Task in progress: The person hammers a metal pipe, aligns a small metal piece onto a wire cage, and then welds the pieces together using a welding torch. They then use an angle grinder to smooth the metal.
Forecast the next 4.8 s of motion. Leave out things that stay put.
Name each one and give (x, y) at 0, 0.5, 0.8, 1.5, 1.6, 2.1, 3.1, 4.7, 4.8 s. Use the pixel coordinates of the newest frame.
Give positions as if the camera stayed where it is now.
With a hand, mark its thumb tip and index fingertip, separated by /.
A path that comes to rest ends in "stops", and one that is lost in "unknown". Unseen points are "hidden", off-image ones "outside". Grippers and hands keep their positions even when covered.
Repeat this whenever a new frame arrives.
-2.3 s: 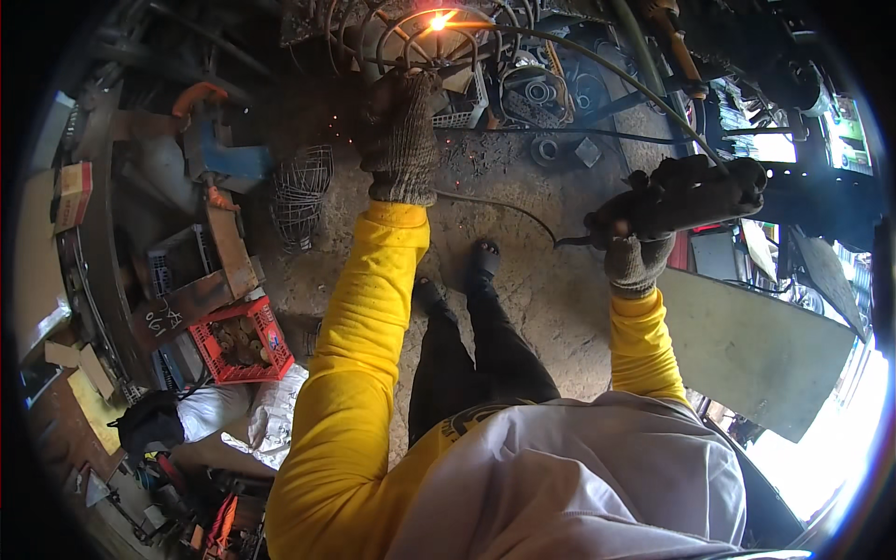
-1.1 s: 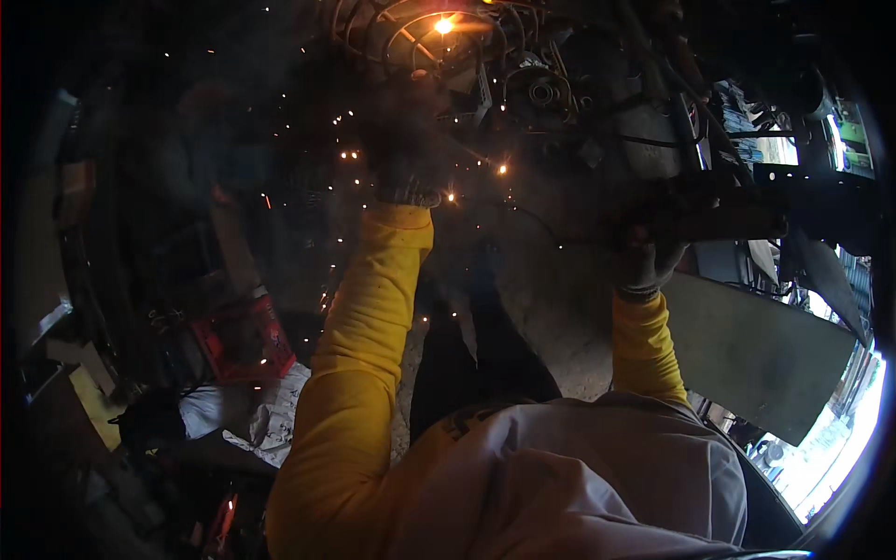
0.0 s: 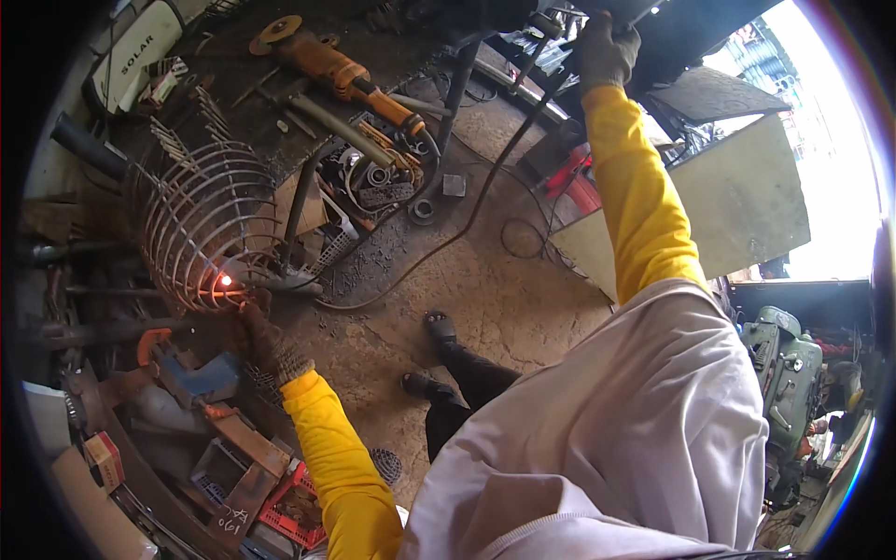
dome-shaped steel wire cage: (213, 224) (220, 230) (225, 238) (237, 253) (235, 248) (233, 257) (241, 246) (257, 229) (262, 221)
welding electrode holder with rod: (616, 14) (553, 29) (552, 11) (521, 49) stops
steel hammer: (273, 101) hidden hidden hidden hidden hidden (318, 262) (293, 274) (304, 288)
left hand: (244, 301)/(243, 293) (256, 304)/(251, 297) (252, 305)/(247, 295) (255, 296)/(256, 285) (259, 295)/(260, 284) (263, 296)/(258, 287) (276, 300)/(262, 277) (278, 293)/(273, 271) (284, 283)/(279, 265)
right hand: (600, 14)/(618, 23) (546, 7)/(555, 10) (544, 18)/(548, 20) (320, 254)/(323, 235) (327, 214)/(334, 186) (342, 92)/(353, 74) (333, 283)/(318, 255) (327, 296)/(302, 269) (322, 294)/(296, 270)

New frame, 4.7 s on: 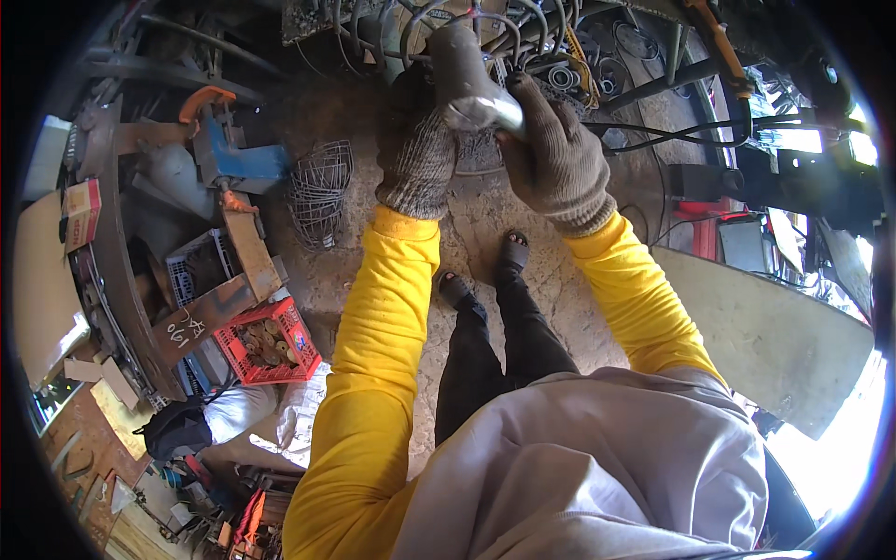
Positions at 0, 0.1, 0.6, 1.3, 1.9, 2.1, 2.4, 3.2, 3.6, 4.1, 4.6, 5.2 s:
dome-shaped steel wire cage: (451, 20) (455, 19) (451, 19) (446, 20) (449, 14) (450, 17) (453, 11) outside stops
steel hammer: (479, 92) (482, 117) (557, 102) (539, 87) (538, 92) (495, 139) (464, 93) (559, 271) (582, 364) (570, 352) (582, 344) (579, 284)
left hand: (443, 100)/(449, 72) (447, 96)/(451, 74) (441, 84)/(437, 70) (443, 89)/(440, 73) (448, 79)/(449, 72) (458, 92)/(444, 77) (466, 99)/(441, 82) (444, 253)/(438, 247) (448, 388)/(440, 384) (470, 392)/(461, 387) (461, 391)/(458, 385) (402, 348)/(405, 345)
right hand: (515, 148)/(523, 92) (514, 141)/(519, 87) (538, 148)/(562, 105) (527, 133)/(555, 85) (530, 141)/(556, 91) (507, 160)/(528, 98) (514, 140)/(520, 82) (555, 297)/(562, 275) (571, 382)/(576, 381) (566, 371)/(572, 370) (573, 365)/(580, 365) (576, 310)/(582, 320)

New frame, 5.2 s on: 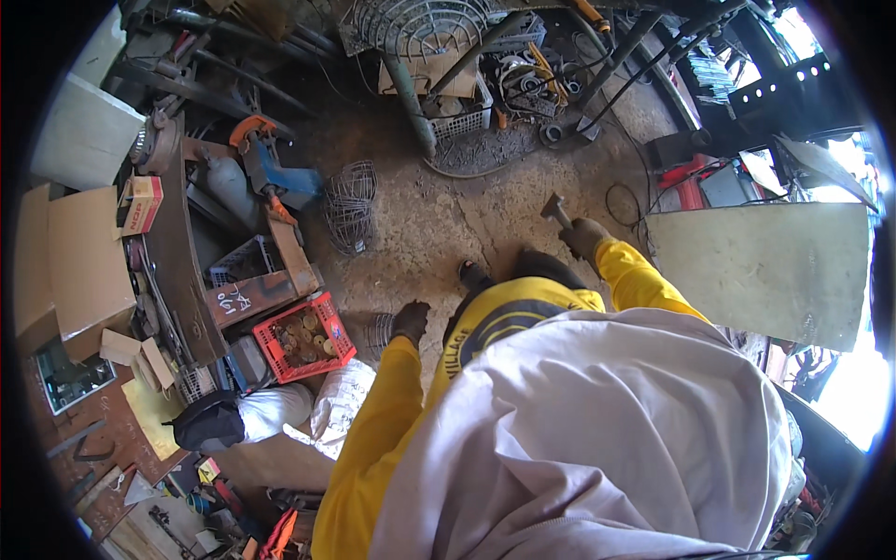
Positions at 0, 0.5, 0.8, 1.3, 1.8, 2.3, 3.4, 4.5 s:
steel hammer: (560, 214) (595, 230) (584, 248) (565, 57) hidden hidden hidden hidden
left hand: (427, 312)/(430, 312) (421, 307)/(425, 299) (408, 318)/(411, 313) (406, 316)/(408, 312) (416, 316)/(415, 313) (398, 281)/(395, 278) (526, 266)/(518, 256) (438, 245)/(431, 243)
right hand: (562, 234)/(572, 246) (590, 244)/(596, 254) (585, 262)/(590, 270) (564, 90)/(567, 90) outside (543, 53)/(549, 31) (604, 392)/(599, 390) (600, 219)/(597, 219)

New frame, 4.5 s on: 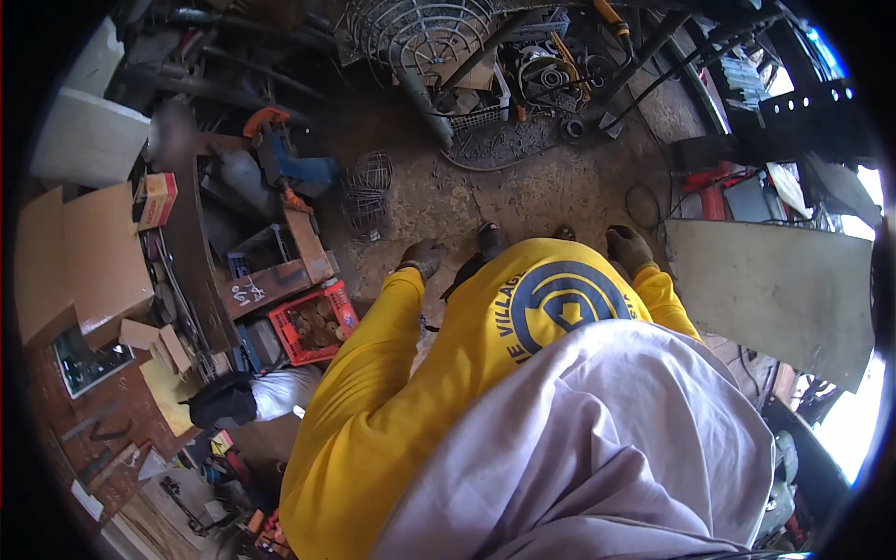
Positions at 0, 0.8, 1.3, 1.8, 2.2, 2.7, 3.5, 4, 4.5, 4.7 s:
welding electrode holder with rod: (745, 27) (745, 27) (745, 27) (736, 32) (731, 36) (745, 21) (691, 195) (616, 260) (592, 237) (595, 204)
left hand: (444, 249)/(438, 245) (445, 273)/(448, 271) (435, 257)/(429, 257) (419, 262)/(418, 267) (450, 264)/(446, 261) (457, 307)/(458, 305) (430, 312)/(451, 265) (405, 524)/(442, 531) (445, 488)/(479, 489) (481, 445)/(516, 438)
right hand: (610, 231)/(608, 230) (611, 238)/(609, 232) (602, 236)/(605, 237) (693, 97)/(685, 102) (703, 24)/(725, 45) (719, 12)/(732, 33) (718, 174)/(706, 158) (652, 241)/(643, 230) (622, 240)/(622, 214) (609, 221)/(616, 194)

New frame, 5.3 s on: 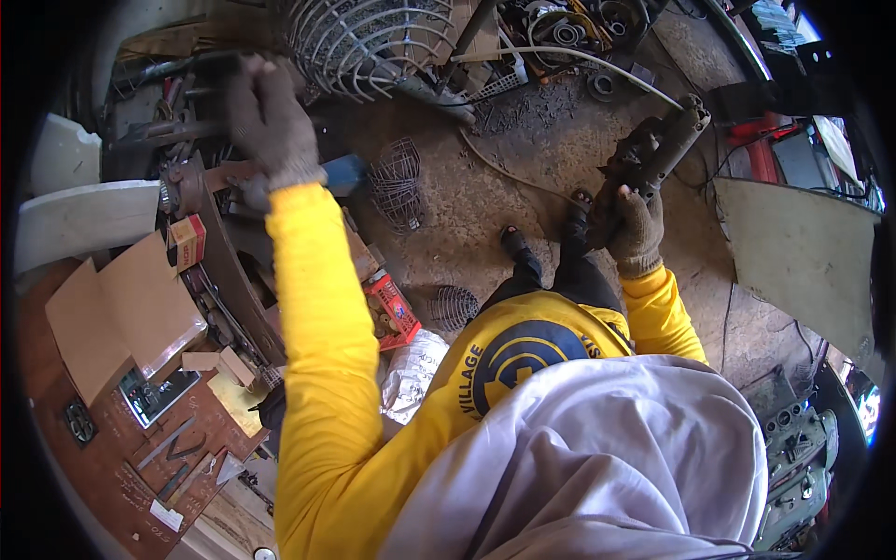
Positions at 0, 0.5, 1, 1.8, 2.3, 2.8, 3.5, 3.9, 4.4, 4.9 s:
dome-shaped steel wire cage: (370, 39) (370, 39) (364, 62) (361, 66) (359, 71) (366, 65) (369, 62) (376, 59) stops
welding electrode holder with rod: (658, 154) (621, 115) (603, 114) (590, 113) (601, 117) (611, 117) (612, 124) (622, 118) (620, 120) (617, 128)
left hand: (270, 68)/(273, 57) (282, 45)/(266, 41) (283, 25)/(270, 13) (283, 47)/(273, 34) (267, 55)/(268, 39) (273, 47)/(269, 31) (276, 45)/(272, 31) (277, 34)/(277, 19) (290, 27)/(278, 15) (288, 35)/(278, 23)
right hand: (623, 187)/(613, 161) (589, 160)/(586, 136) (562, 161)/(570, 137) (554, 159)/(566, 135) (567, 166)/(578, 133) (567, 160)/(579, 135) (563, 168)/(582, 138) (578, 164)/(589, 136) (571, 163)/(584, 137) (570, 167)/(581, 145)

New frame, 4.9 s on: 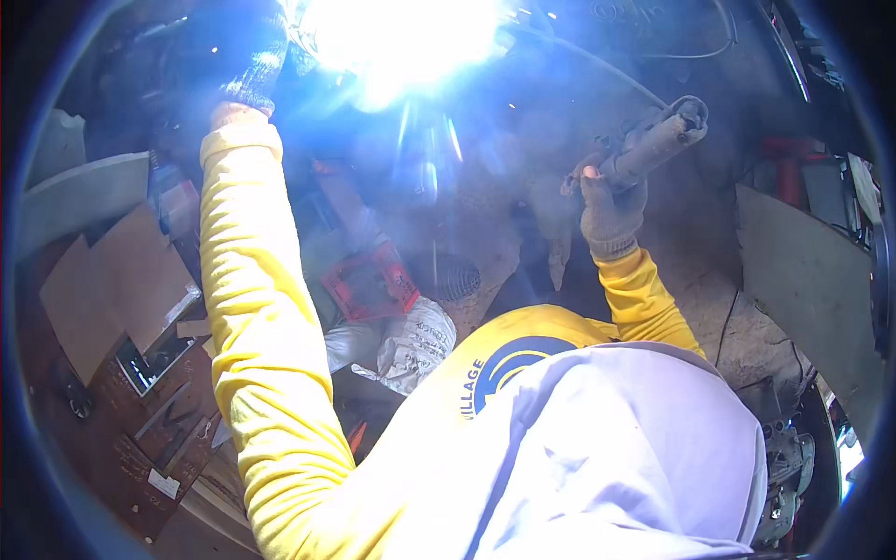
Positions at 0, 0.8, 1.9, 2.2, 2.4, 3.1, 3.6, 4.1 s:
dome-shaped steel wire cage: (372, 28) (394, 21) outside outside outside outside outside outside
welding electrode holder with rod: (648, 148) (676, 197) (466, 269) (461, 252) (452, 253) (441, 258) (437, 233) (437, 225)
left hand: (270, 6)/outside (250, 36)/(244, 21) outside outside outside outside outside outside
right hand: (584, 170)/(599, 144) (628, 232)/(644, 178) (437, 249)/(461, 237) (443, 236)/(454, 218) (434, 239)/(447, 220) (420, 245)/(441, 232) (417, 220)/(433, 205) (413, 213)/(428, 200)

